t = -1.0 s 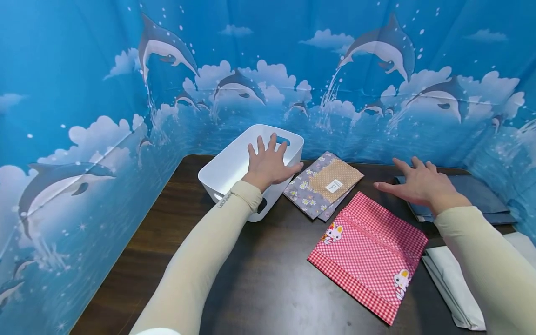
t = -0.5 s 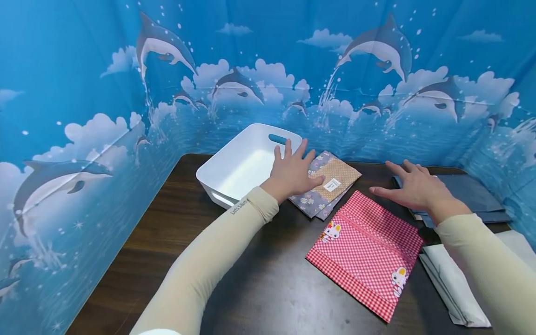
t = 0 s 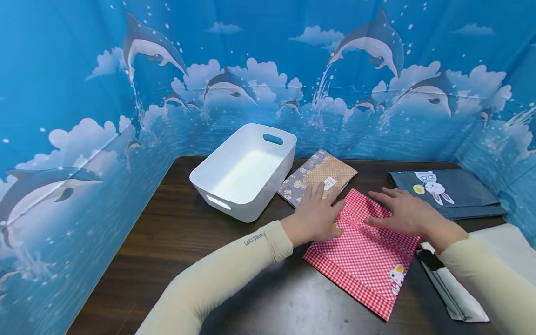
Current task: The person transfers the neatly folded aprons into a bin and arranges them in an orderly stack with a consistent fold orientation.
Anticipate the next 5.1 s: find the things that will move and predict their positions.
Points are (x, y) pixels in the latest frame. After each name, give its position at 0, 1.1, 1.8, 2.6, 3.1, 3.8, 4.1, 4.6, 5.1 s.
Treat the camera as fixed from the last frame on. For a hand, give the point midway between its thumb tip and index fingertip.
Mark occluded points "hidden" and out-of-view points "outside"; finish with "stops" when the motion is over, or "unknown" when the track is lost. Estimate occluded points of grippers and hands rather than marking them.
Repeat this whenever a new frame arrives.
left hand: (338, 215) (339, 260) (338, 262) (330, 268) (325, 265) (327, 263) (327, 264) (323, 254) (322, 255)
right hand: (362, 208) (362, 232) (360, 233) (362, 235) (366, 226) (366, 229) (367, 230) (379, 231) (381, 235)

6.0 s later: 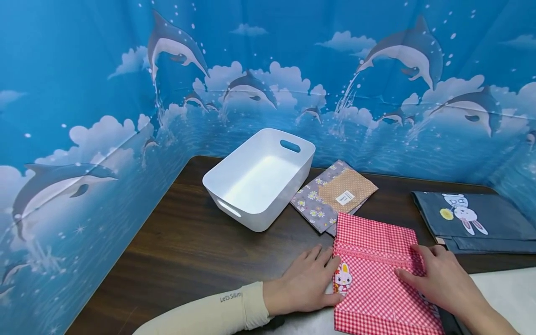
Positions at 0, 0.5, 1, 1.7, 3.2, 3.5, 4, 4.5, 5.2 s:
left hand: (335, 278) (339, 278) (342, 279) (350, 269) (339, 272) stops
right hand: (399, 263) (399, 260) (395, 257) (392, 255) (390, 267) stops

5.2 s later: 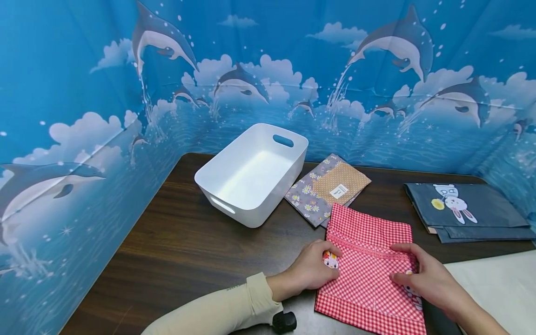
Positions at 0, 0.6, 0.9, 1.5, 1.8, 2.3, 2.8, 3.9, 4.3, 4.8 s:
red gingham folded apron: (369, 268) (370, 268) (370, 267) (368, 252) (360, 230) (348, 211) (307, 192) (270, 190) stops
left hand: (334, 267) (334, 266) (333, 266) (328, 243) (319, 219) (305, 197) (268, 175) (230, 175) (230, 177) (226, 178)
right hand: (384, 259) (384, 259) (384, 259) (384, 239) (378, 220) (367, 203) (330, 186) (292, 189) (293, 188) (297, 179)

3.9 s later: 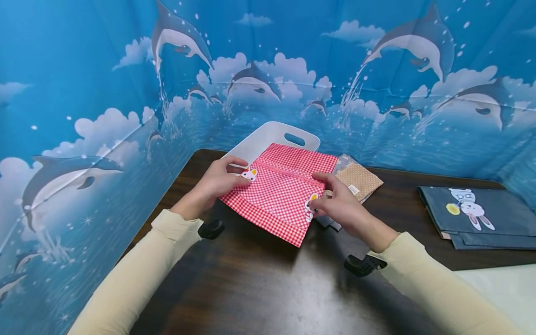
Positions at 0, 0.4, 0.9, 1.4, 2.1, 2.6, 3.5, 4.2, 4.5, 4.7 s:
red gingham folded apron: (281, 189) (282, 187) (281, 186) (279, 187) (275, 185) (271, 183) (271, 184) (272, 180) (273, 167) (272, 158)
left hand: (242, 173) (242, 174) (238, 175) (239, 175) (231, 170) (226, 169) (225, 171) (223, 168) (223, 159) (222, 152)
right hand: (303, 189) (305, 188) (309, 178) (310, 169) (306, 171) (305, 173) (300, 180) (298, 180) (300, 167) (300, 155)

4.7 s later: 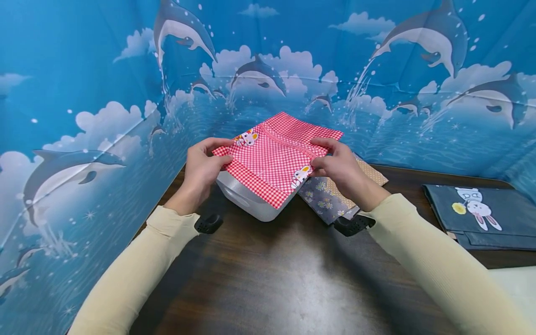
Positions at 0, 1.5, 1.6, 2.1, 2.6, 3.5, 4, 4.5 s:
red gingham folded apron: (277, 155) (270, 143) (270, 143) (269, 145) (277, 167) stops
left hand: (226, 148) (221, 139) (221, 139) (219, 138) (216, 139) (243, 148) (276, 156) (290, 161)
right hand: (304, 152) (297, 141) (297, 141) (295, 144) (293, 145) (319, 154) (342, 159) (354, 163)

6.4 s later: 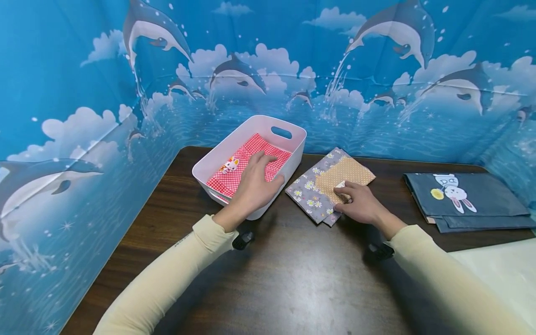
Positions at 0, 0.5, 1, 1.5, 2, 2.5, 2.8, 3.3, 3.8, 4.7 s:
purple floral folded apron with tan panel: (329, 184) (344, 194) (347, 195) (346, 195) (345, 194) (344, 197) (344, 202) stops
left hand: (273, 167) (302, 176) (313, 190) (314, 210) (313, 213) (316, 222) (319, 226) (314, 220) (321, 226) (315, 209)
right hand: (328, 198) (340, 209) (341, 209) (341, 209) (340, 209) (341, 213) (342, 217) (344, 218) (347, 217) (349, 201)

